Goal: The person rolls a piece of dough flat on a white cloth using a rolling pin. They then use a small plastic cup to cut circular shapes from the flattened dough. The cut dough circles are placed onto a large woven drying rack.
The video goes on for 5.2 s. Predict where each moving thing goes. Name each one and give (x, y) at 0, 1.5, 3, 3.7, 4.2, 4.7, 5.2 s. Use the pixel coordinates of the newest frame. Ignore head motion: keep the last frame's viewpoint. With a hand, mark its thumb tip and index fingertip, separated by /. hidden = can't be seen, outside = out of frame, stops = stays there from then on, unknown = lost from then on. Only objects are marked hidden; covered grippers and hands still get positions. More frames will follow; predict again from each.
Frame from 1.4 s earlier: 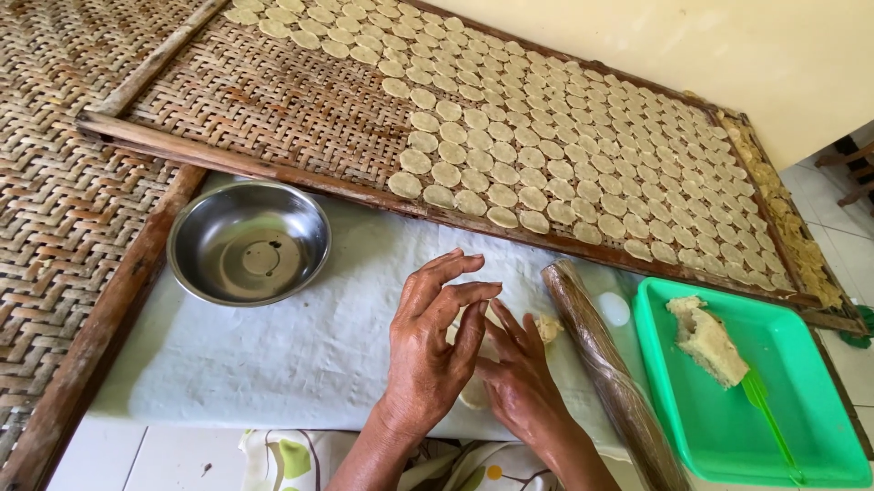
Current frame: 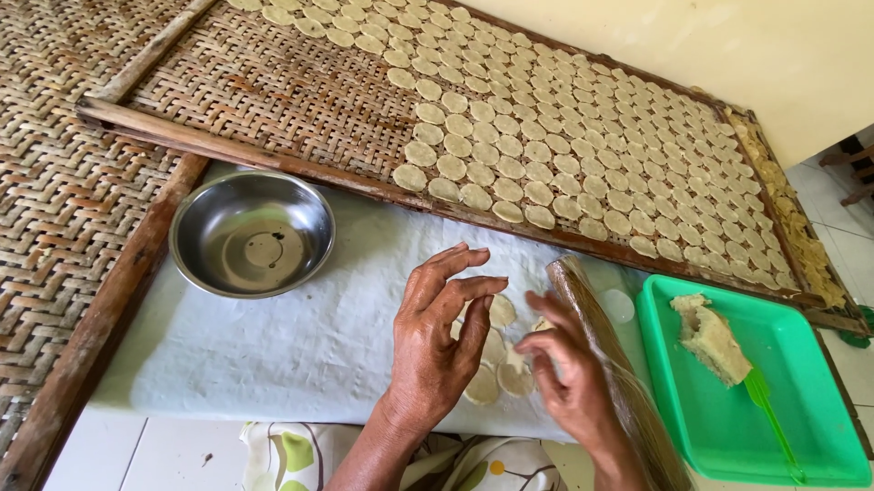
small lump of dough scraps: (542, 327) (542, 327) (546, 332) (546, 359) (546, 359) (548, 359) (563, 356)
right hand: (527, 358)/(516, 352) (574, 377)/(547, 355) (561, 346)/(556, 333) (587, 350)/(585, 337) (564, 411)/(540, 391) (561, 366)/(562, 352) (589, 365)/(578, 338)

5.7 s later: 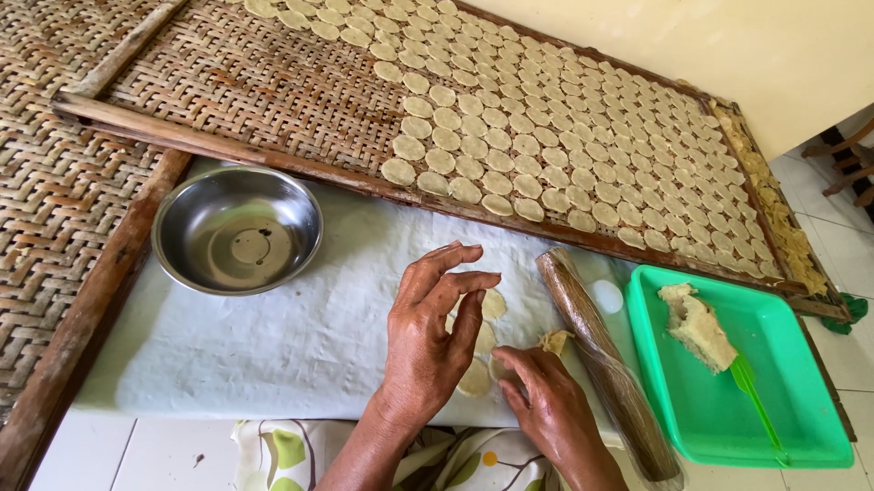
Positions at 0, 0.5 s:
right hand: (502, 389)/(499, 354) (516, 374)/(511, 325)

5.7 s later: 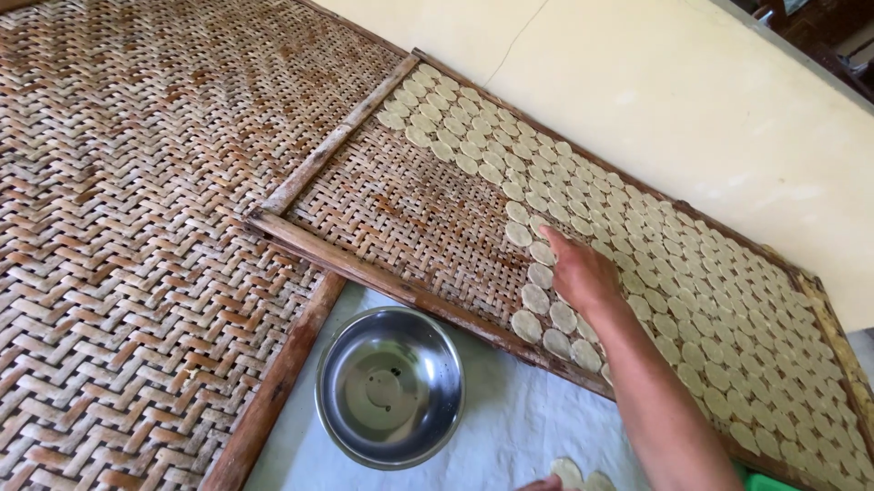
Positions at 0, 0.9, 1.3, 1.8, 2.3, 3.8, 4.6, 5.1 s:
flat dough circle: hidden outside outside outside (567, 487) outside (533, 295) (507, 252)
left hand: outside/(557, 485) outside outside outside outside outside/(523, 464) (505, 487)/(494, 445) (509, 490)/(502, 447)
right hand: (573, 276)/(548, 234) outside/(555, 461) outside/(554, 446) outside/(570, 444) outside/(565, 444) outside/(622, 456) (552, 291)/(549, 262) (527, 251)/(532, 232)

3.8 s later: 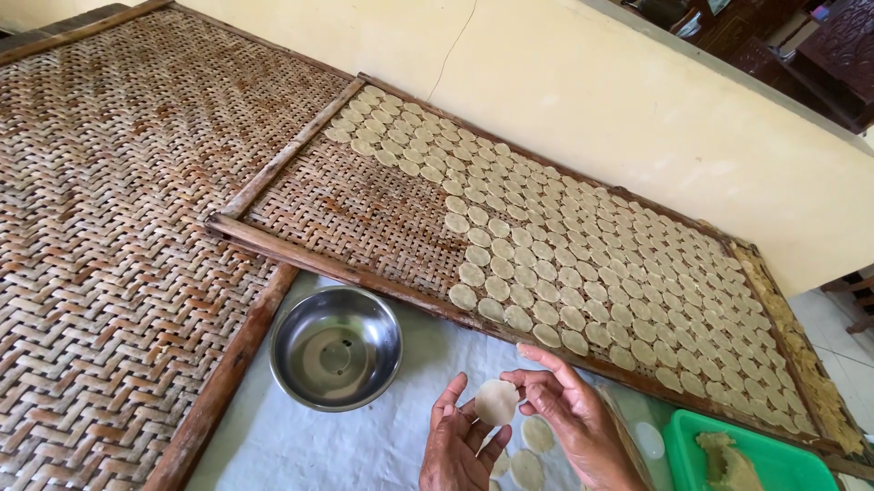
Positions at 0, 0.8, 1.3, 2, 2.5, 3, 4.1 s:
flat dough circle: (496, 402) (463, 253) (448, 227) stops
flat dough circle: (537, 434) (537, 434) (537, 434) (537, 434) (537, 434) (533, 420) (553, 371)
left hand: (444, 407)/(459, 381) (461, 420)/(456, 394) (463, 419)/(461, 392) (461, 416)/(462, 393) (417, 396)/(419, 366) (407, 405)/(409, 363) (439, 415)/(448, 379)
right hand: (537, 384)/(522, 352) (478, 248)/(478, 228) (464, 225)/(471, 212) (478, 241)/(475, 210) (491, 243)/(478, 212) (524, 419)/(527, 393) (562, 363)/(558, 340)

